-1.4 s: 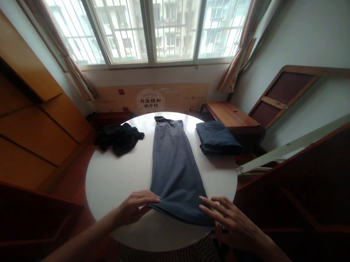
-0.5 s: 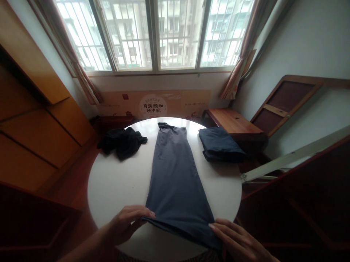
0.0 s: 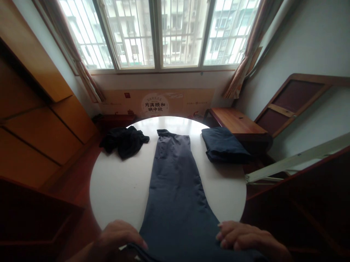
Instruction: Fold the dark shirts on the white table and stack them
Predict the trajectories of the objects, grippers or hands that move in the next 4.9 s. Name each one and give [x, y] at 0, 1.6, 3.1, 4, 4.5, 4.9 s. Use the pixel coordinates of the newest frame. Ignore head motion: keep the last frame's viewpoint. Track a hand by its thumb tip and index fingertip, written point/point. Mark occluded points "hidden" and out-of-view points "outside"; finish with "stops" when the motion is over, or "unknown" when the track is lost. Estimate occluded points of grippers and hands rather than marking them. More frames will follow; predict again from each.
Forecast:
dark grey shirt: [177, 189] [177, 154] [175, 155] [175, 152] [175, 160] [173, 162]
left hand: [135, 244]/[144, 241] [172, 138]/[175, 133] [167, 137]/[163, 134] [157, 147]/[157, 140] [148, 166]/[159, 165] [169, 156]/[170, 150]

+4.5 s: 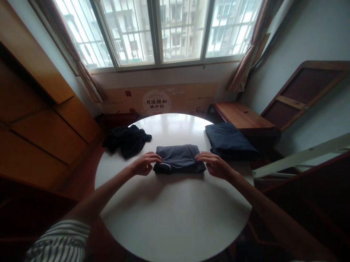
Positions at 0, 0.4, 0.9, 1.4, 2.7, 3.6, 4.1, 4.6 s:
dark grey shirt: [178, 159] [176, 160] [178, 158] [184, 168] [183, 171] [221, 136] [228, 131] [226, 137]
left hand: [152, 165]/[163, 164] [172, 155]/[173, 148] [162, 153]/[166, 147] [158, 159]/[171, 157] [172, 158]/[168, 154] [213, 150]/[209, 144] [228, 143]/[212, 137] [228, 157]/[222, 144]
right hand: [204, 161]/[193, 160] [178, 151]/[179, 145] [192, 151]/[188, 145] [177, 197]/[175, 190] [178, 152]/[182, 148] [222, 112]/[217, 114] [226, 117]/[226, 120] [206, 131]/[207, 126]

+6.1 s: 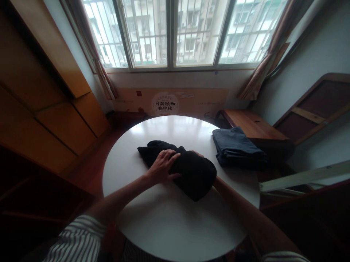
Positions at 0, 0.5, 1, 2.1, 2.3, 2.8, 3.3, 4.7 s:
black polo shirt with striped sleeve: [183, 166] [173, 161] [173, 167] [172, 179] [168, 165] [163, 137] [169, 165] [167, 155]
left hand: [181, 174]/[181, 158] [146, 136]/[146, 142] [149, 149]/[144, 146] [143, 145]/[141, 141] [153, 150]/[148, 144] [142, 118]/[140, 125] [140, 122]/[142, 118] [108, 178]/[110, 184]

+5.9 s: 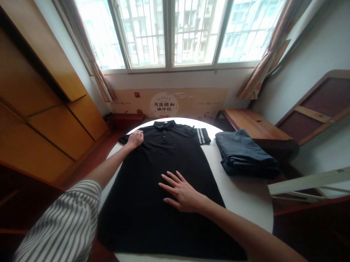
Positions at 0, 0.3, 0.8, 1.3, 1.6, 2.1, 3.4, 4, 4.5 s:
black polo shirt with striped sleeve: [167, 173] [168, 171] [169, 170] [168, 169] [168, 169] [162, 166] [164, 169] [164, 172] [165, 176]
left hand: [142, 134]/[141, 131] [150, 138]/[145, 134] unknown
right hand: [165, 202]/[158, 184] [169, 195]/[163, 183] [199, 131]/[201, 129] unknown

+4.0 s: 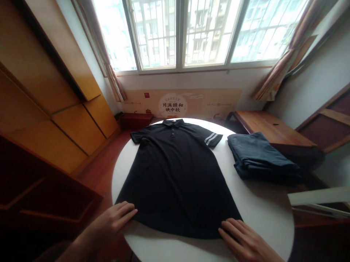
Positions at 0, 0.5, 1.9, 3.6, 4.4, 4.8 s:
left hand: [127, 218]/[141, 213] [125, 233]/[126, 230] [159, 172]/[160, 159] [140, 144]/[141, 143] [138, 135]/[135, 134] [149, 133]/[150, 130]
right hand: [236, 237]/[217, 233] [232, 246]/[229, 244] unknown

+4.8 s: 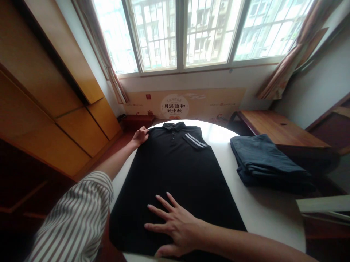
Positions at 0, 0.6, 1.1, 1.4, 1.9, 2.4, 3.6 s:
left hand: [148, 136]/[149, 133] [149, 133]/[147, 134] [152, 131]/[150, 130] [159, 140]/[158, 135] [143, 161]/[140, 153] [139, 166]/[139, 157] [134, 161]/[133, 163]

